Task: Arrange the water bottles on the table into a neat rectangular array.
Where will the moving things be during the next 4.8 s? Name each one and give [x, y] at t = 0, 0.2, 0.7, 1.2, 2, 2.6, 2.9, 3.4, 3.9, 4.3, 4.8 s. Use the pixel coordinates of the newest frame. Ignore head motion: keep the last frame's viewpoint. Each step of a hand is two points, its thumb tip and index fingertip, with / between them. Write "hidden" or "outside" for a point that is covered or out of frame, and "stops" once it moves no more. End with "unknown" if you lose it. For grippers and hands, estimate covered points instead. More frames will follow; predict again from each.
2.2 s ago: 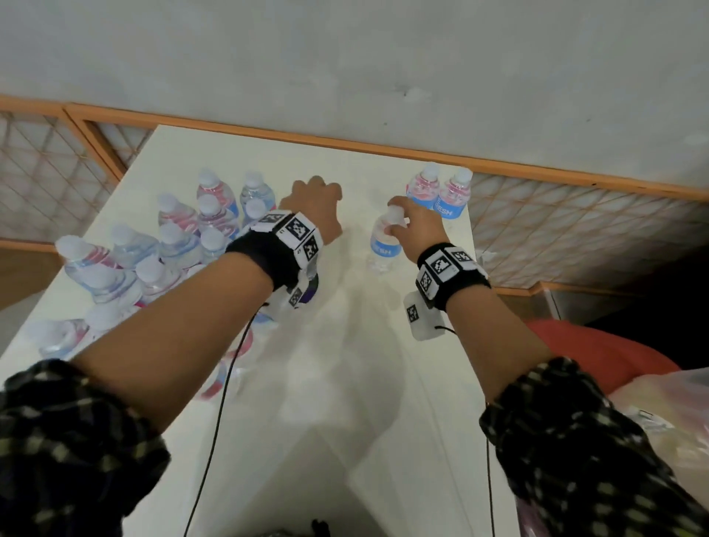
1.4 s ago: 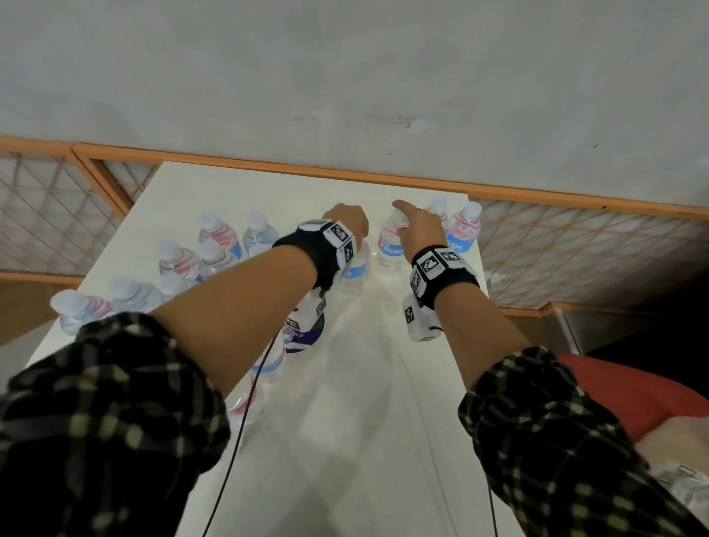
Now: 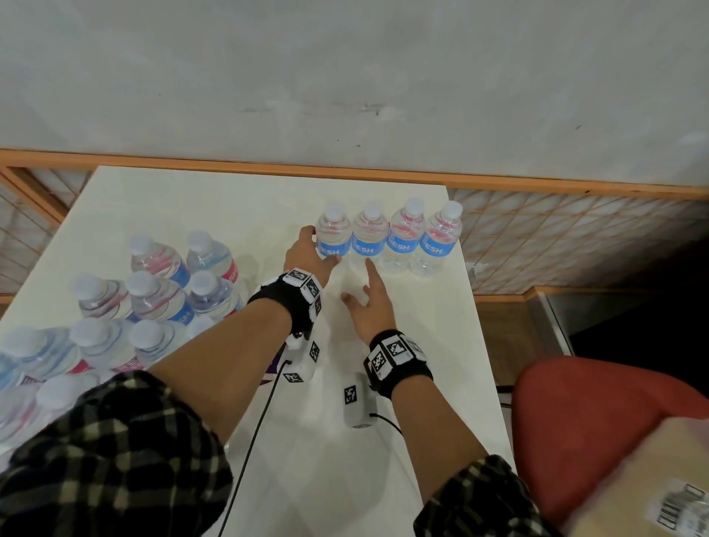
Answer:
small clear water bottle: hidden hidden hidden hidden [203, 424] [240, 413] [339, 394] [416, 382] [426, 360] [424, 345] [448, 288]
small clear water bottle: [214, 297] [214, 297] [214, 297] [214, 297] [221, 312] [226, 324] [265, 347] [341, 362] [363, 340] [366, 328] [400, 282]
left hand: [338, 254]/[316, 230] [343, 249]/[323, 220] [339, 242]/[322, 212] [338, 243]/[322, 213] [246, 248]/[256, 235] [220, 285]/[223, 276] [268, 307]/[276, 294] [352, 324]/[363, 299] [368, 344]/[358, 297] [370, 354]/[348, 324] [395, 307]/[375, 285]
right hand: [344, 290]/[369, 259] [378, 237]/[396, 211] [378, 224]/[377, 194] [383, 223]/[379, 190] [221, 419]/[229, 371] [242, 420]/[257, 370] [329, 396]/[355, 351] [406, 375]/[435, 333] [420, 365]/[453, 325] [402, 367]/[435, 344] [429, 313]/[451, 295]

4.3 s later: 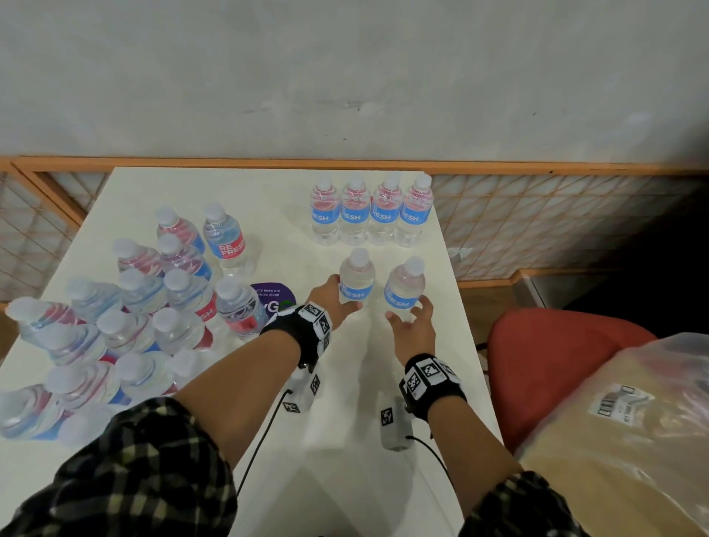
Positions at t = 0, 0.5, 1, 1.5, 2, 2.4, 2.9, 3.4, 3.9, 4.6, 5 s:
small clear water bottle: [403, 288] [423, 244] [424, 235] [424, 235] [423, 231] stops
small clear water bottle: [356, 280] [383, 247] [387, 239] [387, 239] [386, 239] [386, 237] [387, 237] [390, 227] stops
small clear water bottle: [240, 309] [240, 309] [240, 309] [240, 309] [240, 309] [240, 309] [240, 309] [288, 306] [281, 301] [360, 285] [364, 268]
small clear water bottle: [226, 239] [226, 239] [226, 239] [226, 239] [226, 239] [226, 239] [226, 239] [226, 239] [264, 253] [319, 273] [321, 263]
left hand: [360, 302]/[341, 281] [381, 267]/[364, 252] [388, 260]/[370, 245] [385, 264]/[366, 249] [385, 263]/[366, 248] [385, 261]/[366, 247] [384, 269]/[365, 251] [304, 244]/[305, 238] [232, 219]/[219, 197] [335, 241]/[303, 237] [327, 280]/[306, 259]
right hand: [388, 314]/[417, 296] [410, 272]/[429, 257] [407, 269]/[425, 253] [406, 267]/[425, 255] [407, 262]/[429, 253] [407, 261]/[428, 252] [406, 273]/[433, 258] [277, 322]/[278, 305] [269, 321]/[284, 286] [340, 301]/[367, 256] [363, 279]/[382, 240]

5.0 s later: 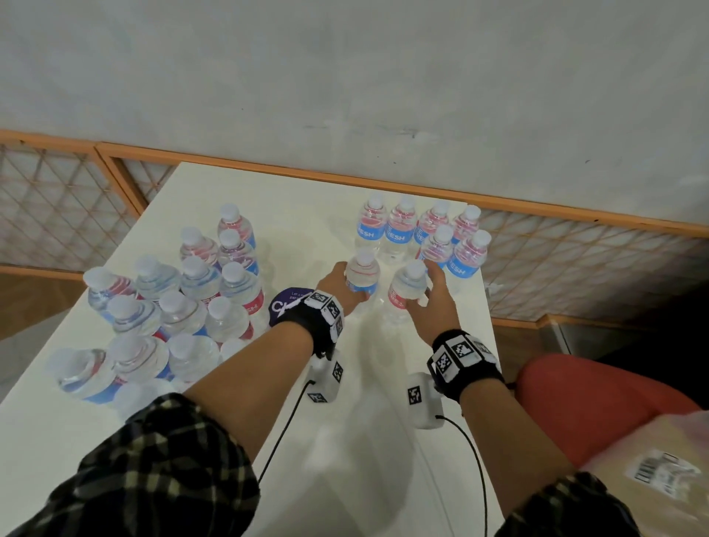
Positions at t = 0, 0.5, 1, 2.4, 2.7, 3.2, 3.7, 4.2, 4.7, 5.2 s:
small clear water bottle: [407, 288] [400, 280] [400, 274] [403, 260] [402, 257] stops
small clear water bottle: [361, 277] [361, 277] [361, 274] [360, 259] [363, 256] [368, 252] stops
left hand: [367, 294]/[348, 271] [377, 293]/[352, 277] [373, 292]/[352, 274] [359, 286]/[345, 267] [366, 282]/[353, 267] [370, 277]/[356, 263] [370, 275]/[354, 261] [367, 273]/[353, 258] [367, 276]/[350, 250] [417, 233]/[422, 212]
right hand: [402, 299]/[426, 263] [383, 292]/[408, 276] [402, 288]/[423, 261] [399, 289]/[406, 294] [394, 284]/[403, 293] [392, 280]/[402, 290] [392, 279]/[403, 288] [389, 288]/[405, 282] [383, 294]/[403, 284] [442, 249]/[455, 217]

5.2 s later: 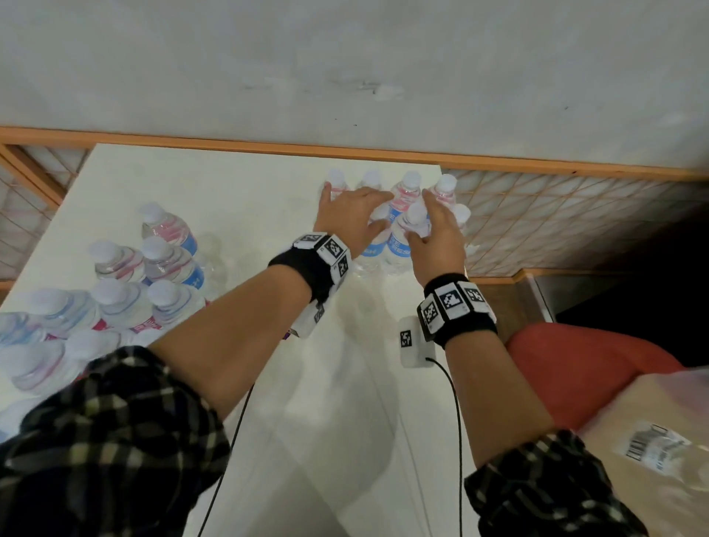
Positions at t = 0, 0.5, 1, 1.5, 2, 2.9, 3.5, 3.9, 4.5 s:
small clear water bottle: [170, 229] [170, 229] [188, 249] [332, 307] [362, 318] [434, 342] [440, 331] [440, 330] [451, 300]
small clear water bottle: [173, 264] [173, 264] [173, 264] [173, 264] [204, 290] [374, 334] [377, 318] [381, 316] [392, 292]
left hand: [386, 216]/[390, 189] [384, 217]/[388, 189] [188, 234]/[172, 244] [337, 283]/[328, 256] [182, 286]/[181, 273] [377, 370]/[373, 315] [389, 347]/[362, 306] [392, 354]/[368, 305] [397, 322]/[375, 296]
right hand: [416, 232]/[429, 192] [415, 237]/[420, 196] [389, 278]/[397, 242] [308, 335]/[343, 281] [345, 334]/[371, 293] [406, 358]/[446, 320] [413, 335]/[455, 310] [412, 364]/[443, 335] [420, 314]/[449, 304]

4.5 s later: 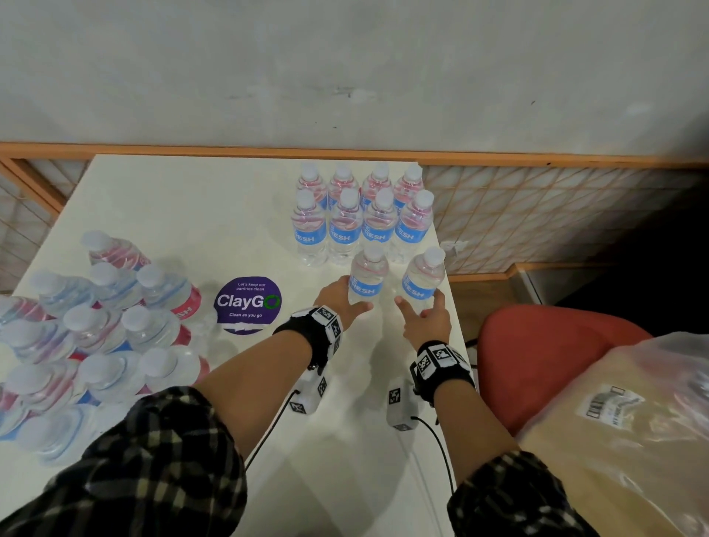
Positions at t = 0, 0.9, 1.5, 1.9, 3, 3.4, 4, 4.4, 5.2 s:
small clear water bottle: [421, 279] [420, 249] stops
small clear water bottle: [367, 276] [383, 250] [385, 247] [386, 246] [381, 251] stops
small clear water bottle: [172, 293] [172, 293] [172, 293] [172, 293] [172, 293] [223, 306] [298, 324] [289, 338] [355, 296]
small clear water bottle: [156, 330] [156, 330] [156, 330] [156, 330] [156, 330] [156, 330] [156, 330] [207, 325] [303, 315]
left hand: [371, 302]/[353, 281] [380, 286]/[363, 269] [381, 284]/[365, 267] [385, 283]/[360, 260] [368, 284]/[354, 251] [186, 276]/[167, 250] [279, 285]/[286, 268] [156, 313]/[160, 308] [305, 286]/[317, 272]
right hand: [392, 293]/[423, 286] [397, 280]/[423, 269] [394, 277]/[421, 263] [398, 278]/[423, 266] [401, 289]/[429, 277] [392, 312]/[407, 303] [275, 344]/[300, 289] [302, 366]/[329, 334] [371, 303]/[365, 286]

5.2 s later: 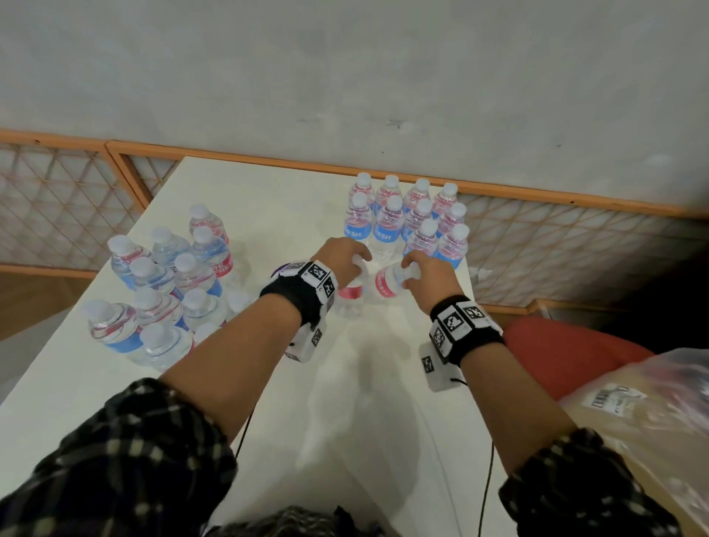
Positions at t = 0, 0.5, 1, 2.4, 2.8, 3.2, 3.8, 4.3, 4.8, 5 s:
small clear water bottle: [394, 278] [387, 274] [388, 260] [387, 254] [387, 252] [386, 250] stops
small clear water bottle: [351, 287] [356, 271] [350, 255] [360, 253] stops
left hand: [356, 262]/[366, 254] [365, 257]/[360, 245] [365, 239]/[348, 225] [368, 238]/[373, 221] [364, 244]/[364, 211] [374, 238]/[359, 215] [366, 249]/[362, 215] [398, 234]/[410, 210] [391, 238]/[402, 210] [363, 239]/[375, 215]
right hand: [408, 284]/[404, 270] [404, 251]/[385, 244] [397, 236]/[392, 225] [388, 240]/[403, 234] [402, 236]/[396, 229] [404, 234]/[398, 231] [404, 234]/[397, 212] [437, 235]/[430, 213] [427, 233]/[428, 208] [402, 226]/[399, 204]

